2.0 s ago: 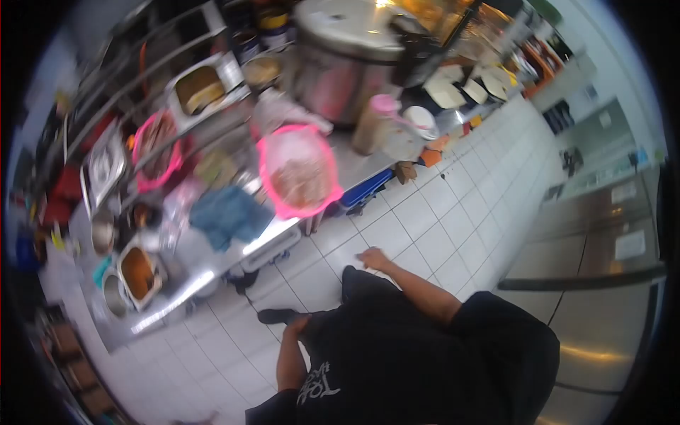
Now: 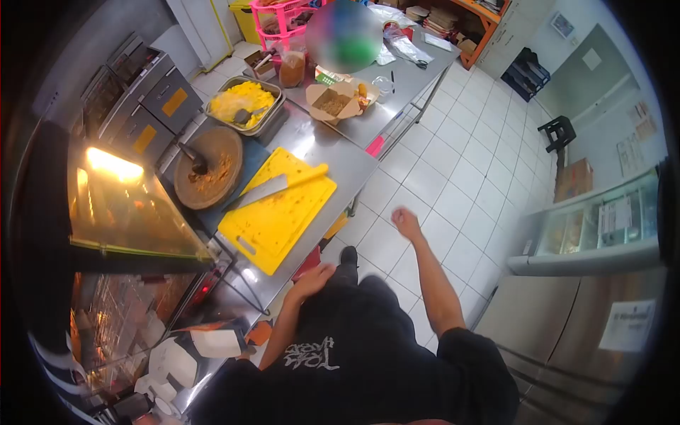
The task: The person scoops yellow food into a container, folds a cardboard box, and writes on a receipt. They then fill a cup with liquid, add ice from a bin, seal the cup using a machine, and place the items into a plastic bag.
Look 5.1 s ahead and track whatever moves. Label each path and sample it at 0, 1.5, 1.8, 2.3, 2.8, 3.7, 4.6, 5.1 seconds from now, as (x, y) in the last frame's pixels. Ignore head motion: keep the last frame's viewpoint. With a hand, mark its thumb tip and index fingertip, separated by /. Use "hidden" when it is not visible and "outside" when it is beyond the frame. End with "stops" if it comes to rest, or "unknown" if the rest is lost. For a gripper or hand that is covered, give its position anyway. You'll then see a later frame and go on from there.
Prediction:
small clear plastic cup: hidden (387, 98) (383, 99) (380, 95) (381, 101) (303, 127) (256, 86) (283, 85)
left hand: (332, 268)/(331, 268) (373, 103)/(379, 105) (367, 108)/(373, 108) (364, 102)/(368, 106) (361, 101)/(370, 107) (282, 130)/(295, 124) (253, 74)/(241, 79) (280, 75)/(262, 82)
right hand: (394, 212)/(396, 211) (397, 93)/(379, 87) (391, 93)/(374, 84) (386, 91)/(374, 82) (392, 93)/(384, 94) (252, 85)/(247, 76) (236, 90)/(227, 80) (253, 71)/(249, 80)

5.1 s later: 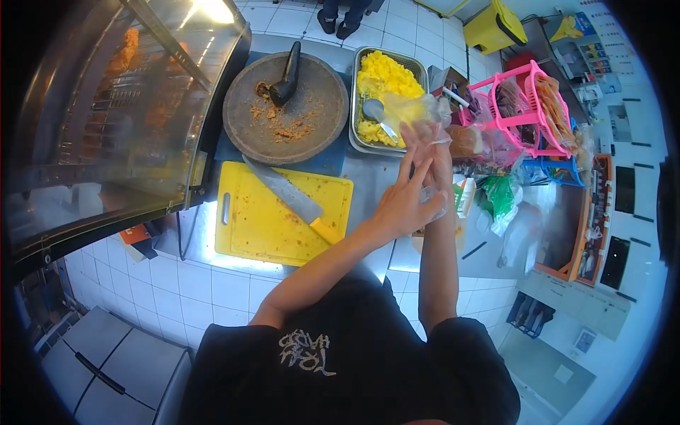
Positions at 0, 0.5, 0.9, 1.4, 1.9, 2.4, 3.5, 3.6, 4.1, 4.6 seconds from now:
small clear plastic cup: (430, 202) (428, 208) (397, 200) (373, 171) (370, 165) (343, 147) (381, 117) (381, 120) (365, 142) (374, 208)
metal scoop: (375, 112) (375, 112) (374, 109) (393, 71) (368, 108) (371, 110) (399, 111) (391, 117) (407, 98) (372, 117)
left hand: (444, 196)/(428, 157) (436, 205)/(434, 174) (407, 183)/(407, 166) (366, 140)/(371, 145) (364, 135)/(371, 144) (333, 126)/(346, 130) (376, 100)/(397, 100) (379, 101)/(399, 103) (356, 123)/(380, 124) (376, 188)/(374, 194)
right hand: (441, 124)/(426, 113) (450, 119)/(420, 103) (385, 121)/(384, 97) (389, 79)/(396, 65) (365, 117)/(380, 106) (363, 119)/(378, 111) (415, 123)/(415, 103) (413, 124)/(410, 106) (414, 110)/(414, 100) (420, 124)/(421, 114)

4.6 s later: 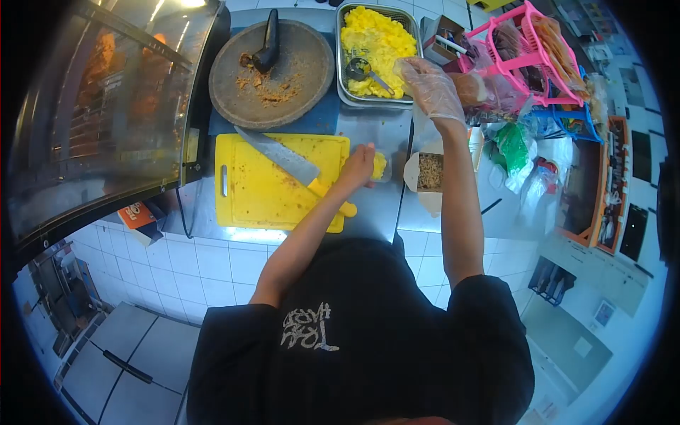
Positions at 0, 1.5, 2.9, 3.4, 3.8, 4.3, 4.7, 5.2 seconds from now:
small clear plastic cup: (377, 166) (439, 189) stops
white paper receipt: hidden hidden hidden hidden hidden (59, 324) (200, 385) (451, 353)
left hand: (373, 142)/(373, 150) (388, 184)/(370, 159) (297, 216)/(304, 214) (98, 281)/(108, 274) (138, 275)/(147, 270) (66, 322)/(63, 282) (164, 381)/(195, 368) (470, 341)/(489, 337)
right hand: (405, 66)/(408, 58) (460, 215)/(458, 214) (494, 161)/(487, 169) (65, 330)/(69, 320) unknown

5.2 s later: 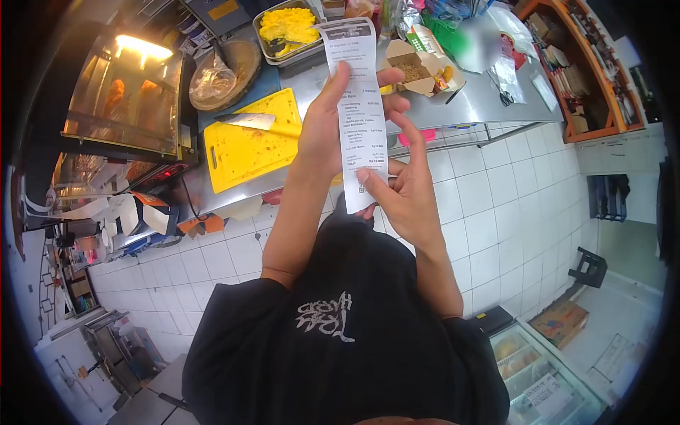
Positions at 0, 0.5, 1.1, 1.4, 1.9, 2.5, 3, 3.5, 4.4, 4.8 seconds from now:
white, green and orange nugget box: (436, 62) (436, 62) (434, 63) (446, 56) (448, 54) (448, 54) (440, 56) (450, 58) stops
white paper receipt: (359, 115) (408, 68) (425, 118) (447, 107) (453, 104) (455, 104) stops
black pen: (454, 95) (454, 95) (454, 95) (454, 95) (465, 96) (475, 76) (468, 74) (479, 95) (473, 97) (469, 104)
left hand: (331, 62)/(377, 61) (400, 48)/(419, 59) (426, 104)/(429, 111) (438, 92)/(442, 103) (452, 100)/(439, 102) (449, 99)/(436, 81) (449, 87)/(427, 69) (465, 112)/(451, 103) (465, 121)/(449, 108) (466, 120)/(448, 107)
right hand: (364, 170)/(393, 115) (452, 97)/(449, 94) (456, 73)/(456, 71) (463, 72)/(462, 75) (477, 87)/(474, 82) (474, 82)/(474, 87) (465, 74)/(469, 85) (466, 90)/(463, 88) (461, 97)/(462, 96) (459, 103)/(459, 100)

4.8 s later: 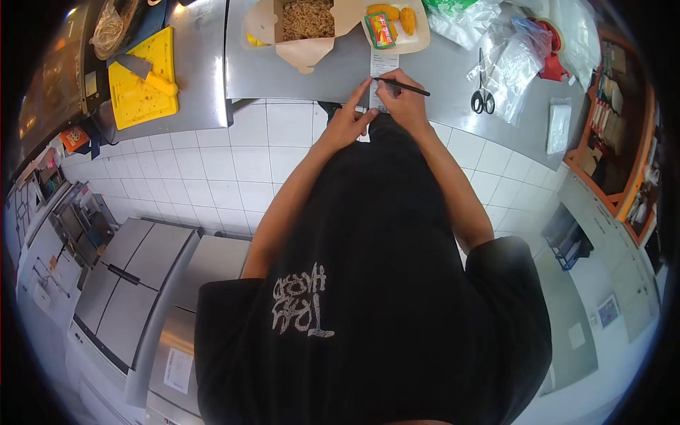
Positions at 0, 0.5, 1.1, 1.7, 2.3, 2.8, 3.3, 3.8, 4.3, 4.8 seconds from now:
brown cardboard takeout box: (304, 21) (304, 21) (304, 21) (304, 21) (304, 21) (304, 21) (308, 25) (320, 64) stops
white, green and orange nugget box: (395, 15) (395, 15) (395, 15) (395, 15) (395, 15) outside stops
black pen: (404, 86) (419, 89) (411, 93) (417, 79) (438, 75) (442, 70) (447, 66) stops
left hand: (378, 110)/(367, 77) (377, 111)/(369, 78) (376, 112)/(369, 79) (376, 111)/(369, 78) (373, 112)/(367, 83) (298, 75)/(251, 47) (296, 66)/(292, 21) (302, 116)/(306, 76) (307, 105)/(297, 67) (309, 108)/(314, 67)
right hand: (381, 82)/(385, 78) (393, 84)/(398, 83) (389, 90)/(393, 90) (391, 74)/(395, 71) (448, 68)/(443, 53) (413, 26)/(411, 23) (326, 29)/(334, 21) (331, 69)/(343, 66) (337, 77)/(352, 69) (329, 75)/(331, 70)

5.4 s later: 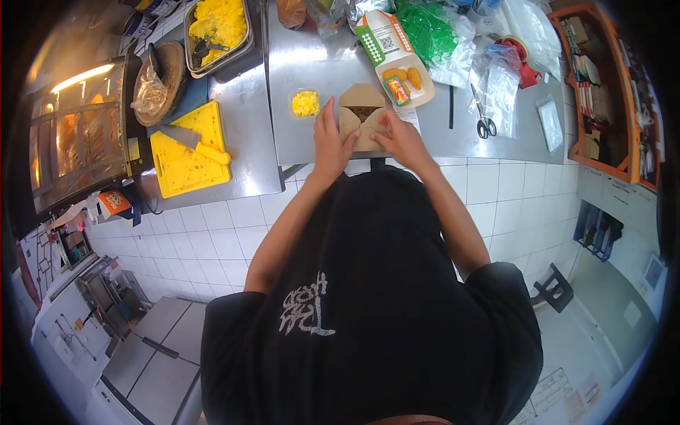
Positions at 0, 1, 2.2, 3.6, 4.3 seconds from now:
small clear plastic cup: (305, 103) (305, 103) (305, 103) (305, 103) (296, 127)
brown cardboard takeout box: (363, 121) (360, 128) (359, 130) (350, 128) (348, 113)
left hand: (357, 128)/(331, 96) (358, 133)/(354, 124) (353, 129)/(349, 123) (304, 128)/(282, 106) (304, 137)/(289, 107)
right hand: (374, 134)/(380, 119) (364, 134)/(364, 133) (363, 130)/(361, 131) (358, 137)/(361, 111) (488, 110)/(488, 111)

